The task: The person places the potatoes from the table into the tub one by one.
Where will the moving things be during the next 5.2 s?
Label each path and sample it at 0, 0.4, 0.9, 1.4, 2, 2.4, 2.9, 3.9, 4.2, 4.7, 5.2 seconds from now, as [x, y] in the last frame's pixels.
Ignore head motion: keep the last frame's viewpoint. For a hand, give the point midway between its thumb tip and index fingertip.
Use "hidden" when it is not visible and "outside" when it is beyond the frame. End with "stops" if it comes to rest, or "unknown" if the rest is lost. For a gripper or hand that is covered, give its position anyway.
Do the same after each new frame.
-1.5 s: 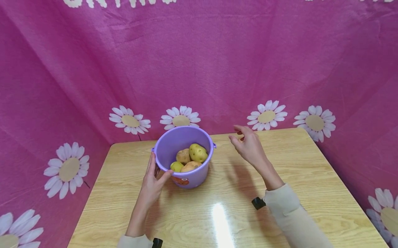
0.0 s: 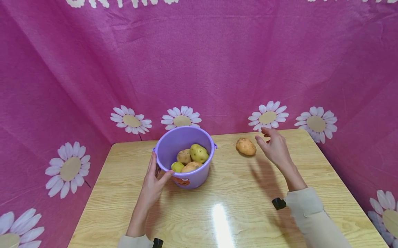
orange-brown potato: [246, 147] [246, 147] [246, 147] [246, 146] [245, 146] [245, 146] [245, 147] [249, 143] [252, 138] [254, 131] [254, 127]
right hand: [258, 132] [257, 137] [253, 142] [250, 143] [248, 145] [247, 146] [247, 146] [249, 143] [253, 138] [254, 132] [255, 127]

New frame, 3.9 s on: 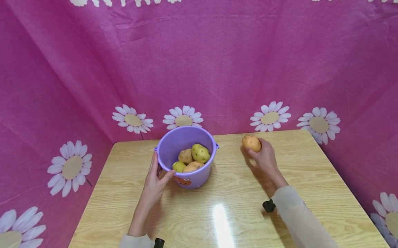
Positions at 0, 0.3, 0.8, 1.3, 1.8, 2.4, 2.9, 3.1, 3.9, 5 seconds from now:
orange-brown potato: [251, 143] [254, 138] [256, 131] [256, 127] [255, 127] [243, 127] [228, 128] [224, 128] [199, 134] [181, 144]
right hand: [251, 143] [254, 138] [256, 132] [257, 128] [255, 128] [244, 128] [230, 129] [226, 129] [202, 134] [184, 144]

